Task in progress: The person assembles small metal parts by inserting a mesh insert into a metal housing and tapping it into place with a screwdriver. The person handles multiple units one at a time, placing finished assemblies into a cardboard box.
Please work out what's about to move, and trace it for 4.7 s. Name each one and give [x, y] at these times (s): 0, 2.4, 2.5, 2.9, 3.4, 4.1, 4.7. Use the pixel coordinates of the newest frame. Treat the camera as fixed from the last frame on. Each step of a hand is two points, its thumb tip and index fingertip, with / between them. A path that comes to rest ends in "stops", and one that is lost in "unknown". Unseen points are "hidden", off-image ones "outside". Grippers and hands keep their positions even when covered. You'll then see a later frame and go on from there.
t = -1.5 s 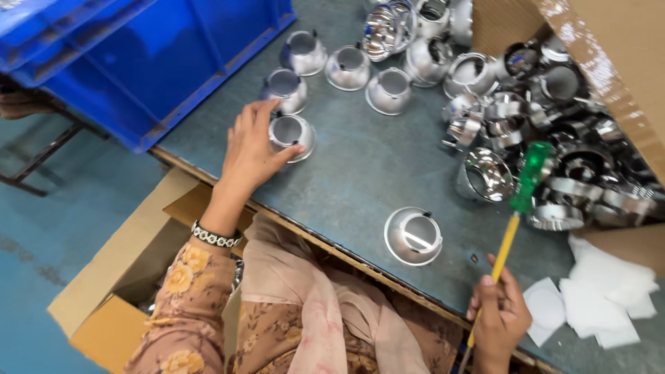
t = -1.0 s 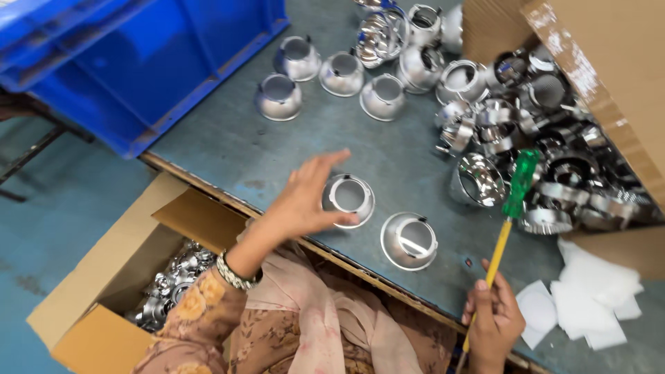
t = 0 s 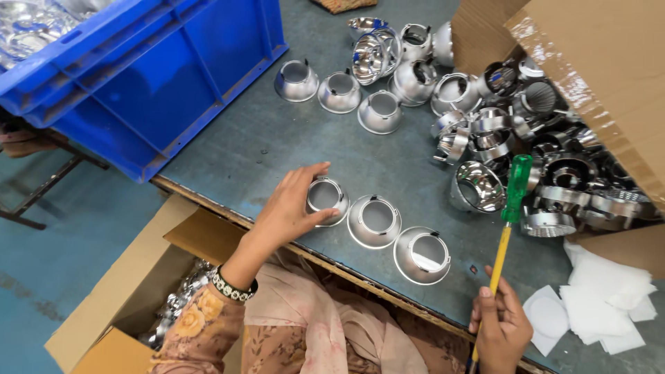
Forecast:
green and yellow screwdriver: [506, 233] [473, 244] [505, 259] [534, 244] [537, 241] [520, 240] [532, 246]
silver cone housing: [325, 201] [383, 203] stops
silver cone housing: [296, 81] hidden hidden [251, 166] [294, 183] [272, 168] [272, 168]
silver cone housing: [339, 92] [339, 92] [339, 92] [339, 92] [339, 92] [332, 196] [331, 181]
silver cone housing: [379, 112] [379, 112] [379, 112] [379, 112] [379, 112] [379, 112] [407, 116]
right hand: [483, 289]/[489, 270] [460, 306]/[462, 292] [484, 316]/[486, 301] [512, 308]/[516, 287] [512, 300]/[516, 283] [491, 295]/[506, 275] [500, 302]/[512, 282]

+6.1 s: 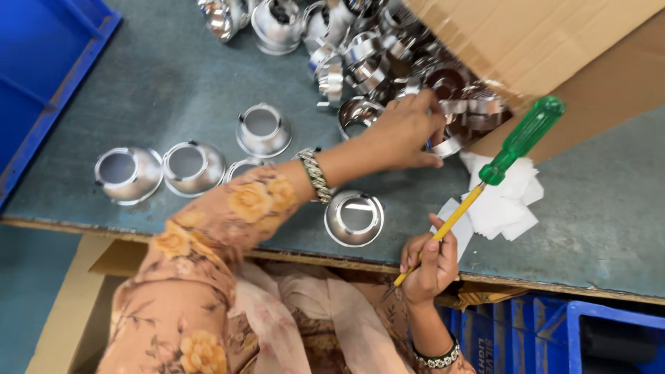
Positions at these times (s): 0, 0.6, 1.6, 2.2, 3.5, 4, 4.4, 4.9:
green and yellow screwdriver: [476, 192] [411, 161] [388, 166] [388, 172] [389, 181] [412, 250] [460, 270] [411, 247]
silver cone housing: [353, 218] [353, 218] [328, 205] [331, 201] [341, 199] [323, 202] [326, 202] [322, 208]
ribbed chrome insert: [445, 144] [330, 282] [332, 205] [339, 209] [347, 213] [338, 209] [341, 207] [335, 211]
left hand: [435, 166]/[428, 143] [338, 310]/[331, 259] [350, 238]/[332, 173] [356, 237]/[339, 172] [357, 231]/[349, 182] [359, 233]/[338, 180] [361, 236]/[338, 177] [340, 245]/[344, 179]
right hand: [434, 241]/[430, 216] [393, 214]/[401, 205] [359, 234]/[382, 207] [357, 235]/[380, 213] [362, 242]/[383, 217] [426, 311]/[431, 270] [424, 320]/[430, 282] [416, 310]/[424, 273]

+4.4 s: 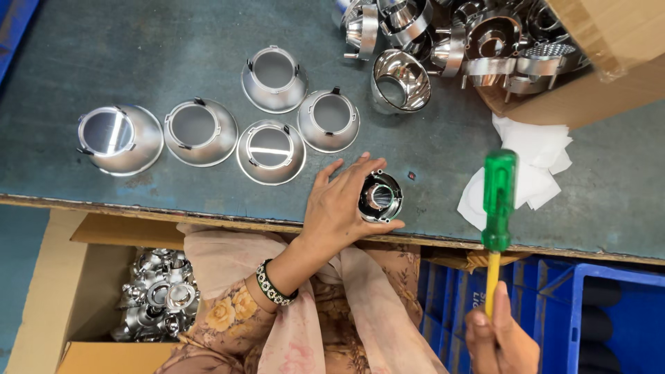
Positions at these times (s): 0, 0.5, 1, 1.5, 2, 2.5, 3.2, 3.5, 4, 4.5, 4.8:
green and yellow screwdriver: [494, 260] [438, 232] [403, 239] [462, 245] [419, 233] [443, 168] [423, 155] [408, 131] [413, 146] [469, 167] [470, 172]
silver cone housing: [378, 197] [373, 200] [358, 200] [354, 199] [356, 195] [230, 293] hidden hidden hidden hidden hidden
ribbed chrome insert: [380, 196] [374, 200] [359, 200] [362, 195] [364, 191] [224, 261] hidden hidden hidden hidden hidden
left hand: [399, 226]/[379, 163] [378, 236]/[385, 165] [378, 241]/[341, 150] [371, 230]/[358, 163] [371, 227]/[359, 160] [221, 264]/[240, 224] [147, 283]/[119, 297] [141, 256]/[139, 261] [229, 188]/[211, 191] [388, 141]/[384, 72] [407, 78]/[407, 16]
right hand: [453, 305]/[462, 270] [442, 293]/[450, 258] [413, 298]/[419, 264] [450, 297]/[459, 262] [434, 292]/[439, 257] [424, 226]/[445, 188] [415, 167]/[436, 137] [399, 178]/[418, 148] [399, 202]/[417, 166] [434, 220]/[456, 182] [438, 225]/[455, 187]

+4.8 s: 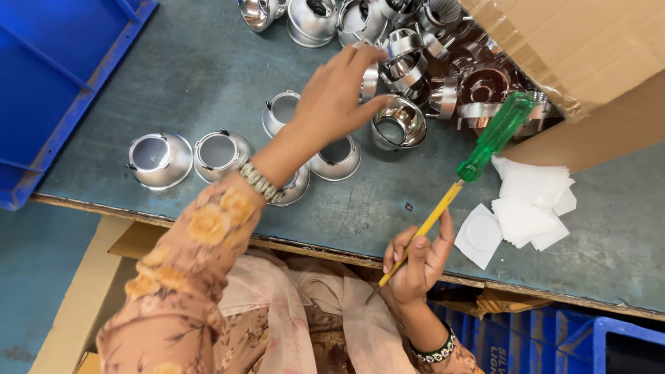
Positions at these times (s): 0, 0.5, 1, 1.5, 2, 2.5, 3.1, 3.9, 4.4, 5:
green and yellow screwdriver: [454, 191] [440, 188] [424, 178] [420, 173] [425, 176] [444, 170] [410, 131] [421, 161] [434, 168] [428, 183]
silver cone housing: [335, 156] [335, 156] [335, 156] [335, 156] [335, 156] [335, 156] [345, 187] [355, 217] [361, 213] [351, 211]
ribbed chrome insert: hidden [403, 56] [252, 64] [192, 48] [305, 89] [322, 181] [315, 236] [344, 224] [360, 218] [351, 208]
ribbed chrome insert: hidden hidden [260, 78] [261, 105] stops
ribbed chrome insert: [369, 81] [355, 91] [277, 57] stops
left hand: [391, 107]/[386, 56] [398, 51]/[403, 26] [243, 62]/[240, 41] [202, 65]/[202, 34] [323, 131]/[322, 128] [327, 218]/[344, 201] [324, 271]/[305, 231] [345, 258]/[339, 212] [360, 245]/[353, 196] [357, 235]/[342, 173]
right hand: [423, 240]/[442, 207] [411, 236]/[433, 204] [402, 230]/[422, 196] [396, 228]/[417, 194] [400, 226]/[423, 194] [397, 219]/[416, 194] [374, 181]/[392, 170] [385, 210]/[404, 195] [389, 210]/[406, 203] [375, 234]/[411, 215]

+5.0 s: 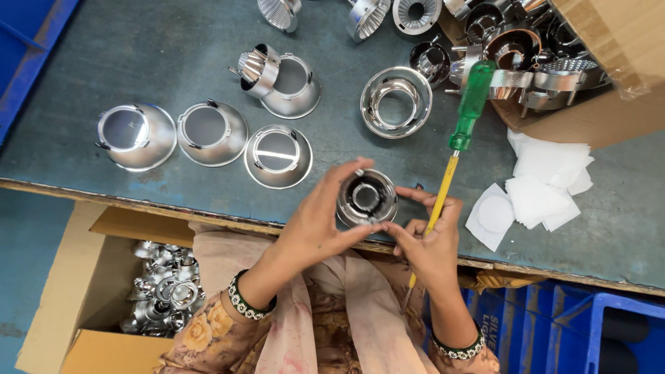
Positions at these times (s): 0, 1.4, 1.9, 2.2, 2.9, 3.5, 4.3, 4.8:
green and yellow screwdriver: [451, 168] [436, 171] [438, 172] [436, 171] [437, 176] [426, 236] [432, 266] [428, 251]
silver cone housing: [366, 199] [374, 200] [375, 193] [375, 194] [377, 201] [366, 194] [358, 194] [361, 176]
ribbed chrome insert: [366, 196] [374, 199] [375, 191] [374, 191] [377, 203] [368, 192] [366, 189] [368, 170]
left hand: [375, 229]/[360, 160] [388, 232]/[378, 164] [392, 226]/[385, 150] [401, 228]/[385, 146] [393, 221]/[385, 170] [385, 228]/[369, 159] [353, 226]/[369, 147] [372, 211]/[347, 141]
right hand: [390, 222]/[430, 203] [389, 224]/[423, 206] [389, 221]/[425, 204] [388, 224]/[423, 206] [391, 227]/[421, 208] [442, 286]/[443, 249] [444, 321]/[446, 286] [437, 307]/[439, 270]

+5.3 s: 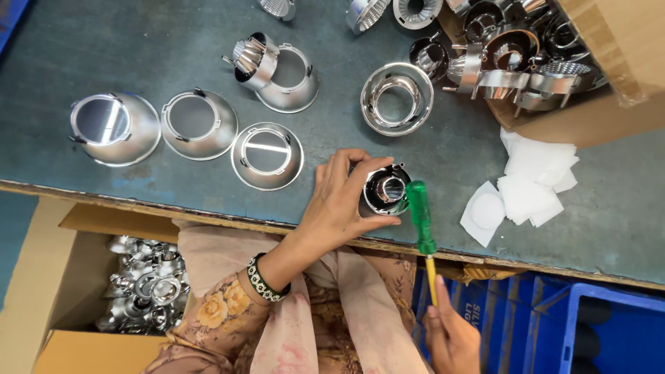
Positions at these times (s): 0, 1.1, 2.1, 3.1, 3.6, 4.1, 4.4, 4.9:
green and yellow screwdriver: [429, 262] [410, 259] [453, 180] [430, 148] [417, 168] [443, 184] stops
silver cone housing: [383, 191] [364, 192] [357, 248] hidden hidden hidden hidden hidden
silver cone housing: [267, 156] [267, 156] [267, 156] [267, 156] [276, 158] [351, 189] stops
ribbed chrome insert: [388, 189] [365, 190] [354, 243] hidden hidden hidden hidden hidden
ribbed chrome insert: [253, 59] [253, 59] [253, 59] [253, 59] [253, 59] [253, 59] [266, 65] [292, 76]
left hand: [394, 225]/[387, 159] [393, 226]/[364, 139] [360, 273]/[355, 217] [116, 247]/[110, 248] [272, 200]/[230, 162] [356, 215]/[349, 156] [308, 145]/[310, 71] [287, 128]/[293, 52]
right hand: [434, 310]/[445, 279] [419, 305]/[423, 272] [443, 223]/[458, 190] [425, 189]/[440, 157] [411, 214]/[424, 175] [425, 228]/[440, 191] stops

